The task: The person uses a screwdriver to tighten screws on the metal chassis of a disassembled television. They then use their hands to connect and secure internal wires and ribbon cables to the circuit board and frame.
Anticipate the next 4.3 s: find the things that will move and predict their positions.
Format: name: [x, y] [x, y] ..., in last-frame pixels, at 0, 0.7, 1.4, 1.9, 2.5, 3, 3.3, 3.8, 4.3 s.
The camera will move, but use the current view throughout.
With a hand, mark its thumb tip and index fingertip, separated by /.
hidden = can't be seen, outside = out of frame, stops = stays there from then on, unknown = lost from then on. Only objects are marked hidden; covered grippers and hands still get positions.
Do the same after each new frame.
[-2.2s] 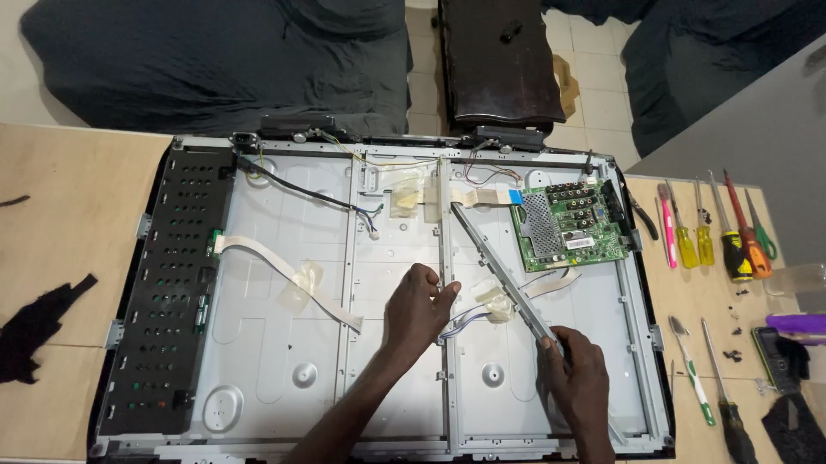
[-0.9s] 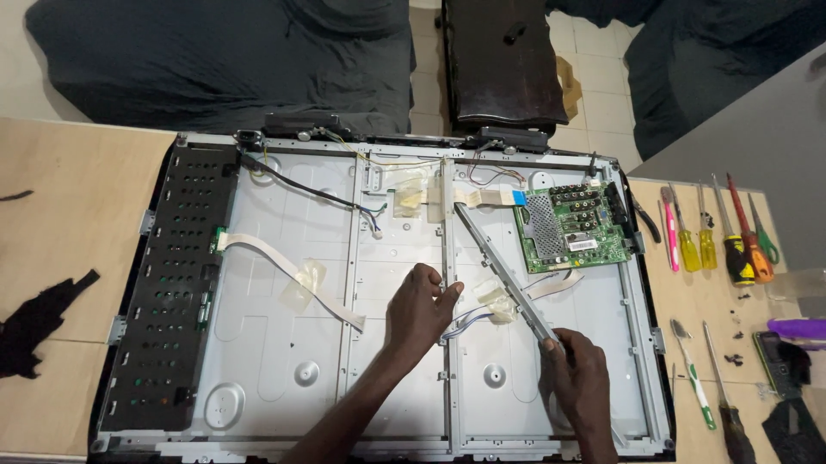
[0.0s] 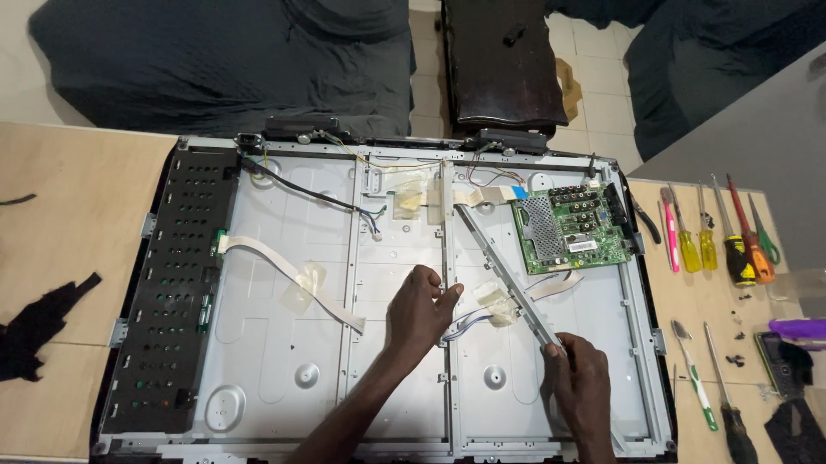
right hand: [555, 347]/[554, 342] [557, 347]/[558, 340] [562, 346]/[564, 340] [561, 347]/[566, 337] [558, 350]/[566, 338] [583, 350]/[586, 340] [519, 358]/[517, 350] [480, 356]/[477, 344] [457, 357]/[461, 342]

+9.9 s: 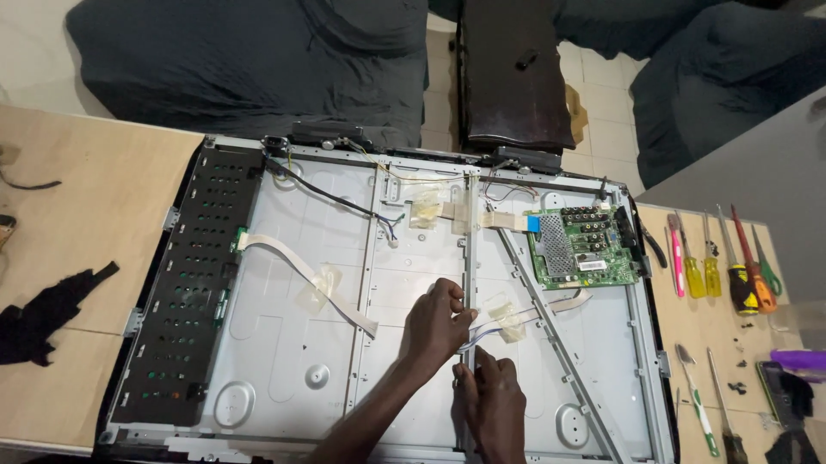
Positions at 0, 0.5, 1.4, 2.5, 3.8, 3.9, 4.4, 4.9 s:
left hand: [472, 313]/[459, 300] [472, 313]/[458, 302] [471, 348]/[462, 329] [444, 446]/[451, 429] [468, 460]/[455, 444] [466, 460]/[454, 444] [461, 452]/[454, 444] [464, 453]/[455, 438]
right hand: [460, 367]/[472, 350] [459, 369]/[477, 352] [465, 442]/[463, 433] [463, 454]/[464, 445] [464, 456]/[476, 454] [465, 456]/[474, 452] [466, 457]/[478, 453] [472, 453]/[482, 454]

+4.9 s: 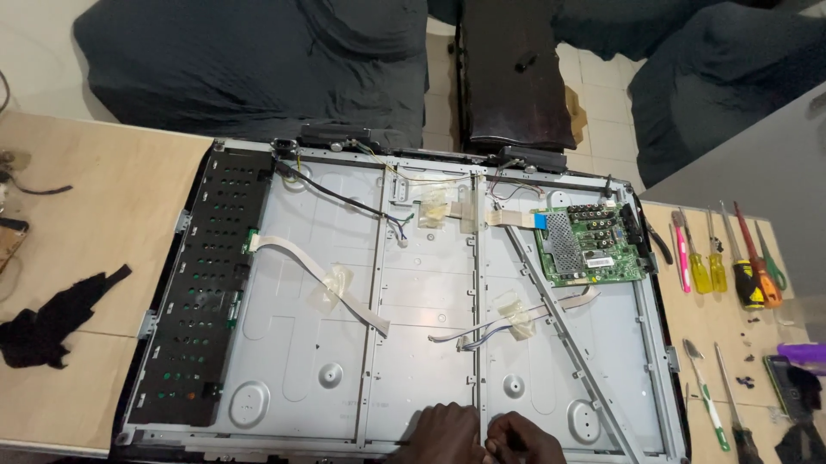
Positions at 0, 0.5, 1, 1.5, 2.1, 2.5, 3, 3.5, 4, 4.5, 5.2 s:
left hand: [479, 452]/[469, 436] [474, 447]/[468, 424] [465, 437]/[466, 414] [472, 440]/[468, 417] [473, 448]/[468, 416] [475, 445]/[470, 418] [461, 453]/[459, 423] [379, 394]/[356, 377] [375, 398]/[358, 395] [370, 456]/[355, 419] [367, 461]/[352, 431]
right hand: [488, 450]/[499, 451] [482, 432]/[495, 430] [482, 433]/[498, 427] [481, 433]/[498, 431] [479, 433]/[500, 431] [479, 432]/[500, 430] [478, 433]/[498, 432] [478, 432]/[501, 433] [477, 433]/[499, 433] [476, 440]/[499, 431] [475, 443]/[494, 433]

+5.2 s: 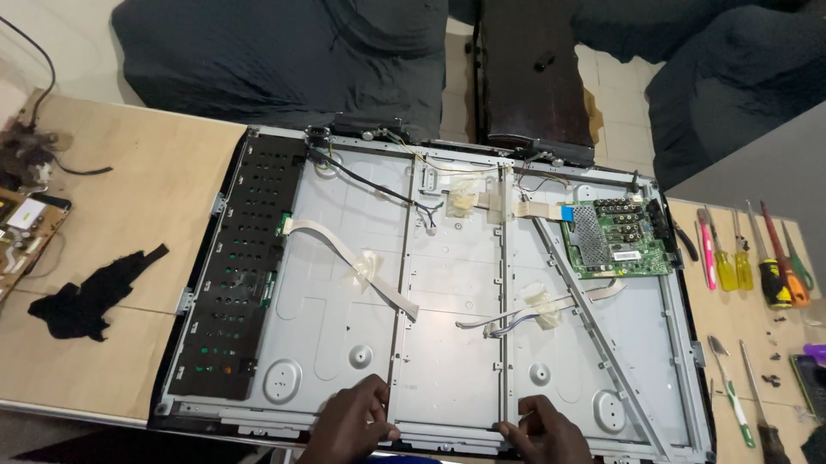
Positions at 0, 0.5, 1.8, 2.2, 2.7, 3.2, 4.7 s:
left hand: [399, 437]/[384, 408] [396, 432]/[384, 410] [403, 412]/[381, 412] [403, 412]/[380, 414] [403, 412]/[384, 411] [399, 420]/[385, 413] [377, 428]/[372, 415]
right hand: [501, 426]/[520, 417] [502, 426]/[522, 421] [502, 425]/[521, 423] [501, 425]/[523, 425] [502, 420]/[524, 426] [559, 431]/[562, 427] [768, 432]/[760, 431]

